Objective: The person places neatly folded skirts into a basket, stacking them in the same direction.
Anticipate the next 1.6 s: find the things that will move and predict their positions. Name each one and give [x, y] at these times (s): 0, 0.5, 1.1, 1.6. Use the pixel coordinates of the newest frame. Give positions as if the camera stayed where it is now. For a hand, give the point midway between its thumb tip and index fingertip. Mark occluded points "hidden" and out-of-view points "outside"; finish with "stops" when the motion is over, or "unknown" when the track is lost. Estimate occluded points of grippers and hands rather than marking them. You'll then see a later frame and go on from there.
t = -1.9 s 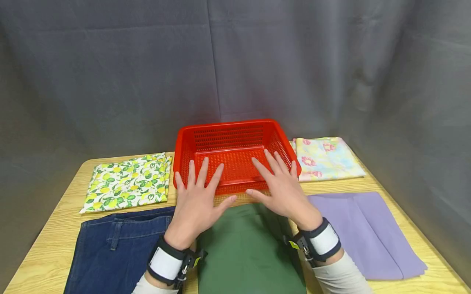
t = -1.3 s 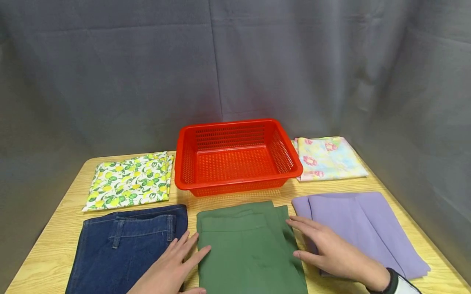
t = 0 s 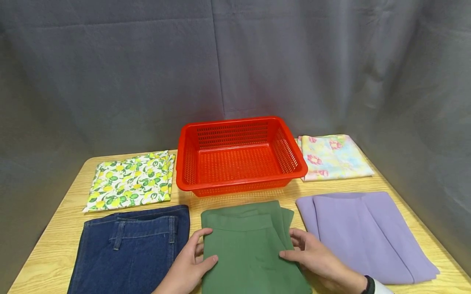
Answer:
folded green skirt: [252, 250] [253, 251] [256, 235] [248, 163]
left hand: [218, 237] [224, 240] [220, 220] [207, 152]
right hand: [278, 237] [276, 237] [284, 217] [276, 151]

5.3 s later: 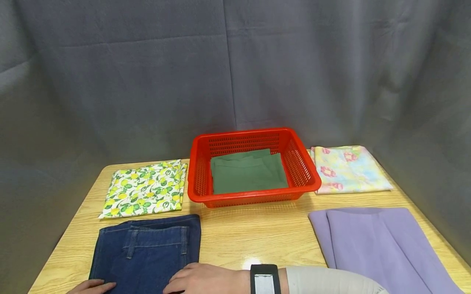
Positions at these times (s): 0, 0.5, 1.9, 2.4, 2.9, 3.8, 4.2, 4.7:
folded blue denim skirt: [146, 261] [186, 261] [251, 258] [249, 257] [247, 257] [248, 258] [255, 251] [255, 204]
right hand: outside outside [317, 242] [291, 239] [278, 239] [276, 237] [291, 224] [290, 181]

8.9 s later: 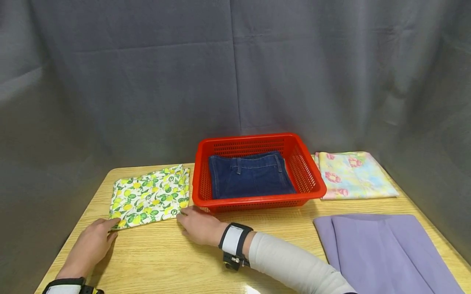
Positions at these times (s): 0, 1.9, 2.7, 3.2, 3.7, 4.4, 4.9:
folded lemon-print skirt: [150, 197] [230, 260] [251, 259] [253, 258] [252, 258] [254, 259] hidden
right hand: [186, 222] outside [307, 285] [317, 244] [284, 239] [277, 239] unknown

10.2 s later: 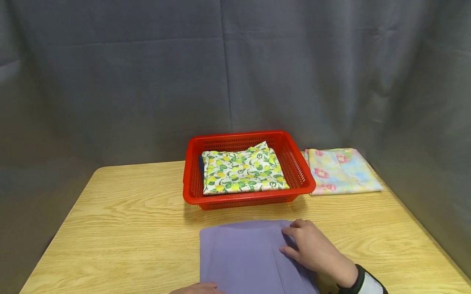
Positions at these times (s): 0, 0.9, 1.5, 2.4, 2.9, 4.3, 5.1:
folded lavender skirt: [256, 263] [244, 265] [244, 263] [246, 262] [247, 261] [248, 263] [256, 237]
left hand: outside outside [175, 255] [207, 253] [222, 250] [216, 248] [216, 212]
right hand: [281, 236] [272, 235] [314, 225] [286, 240] [279, 241] [278, 241] [290, 201]

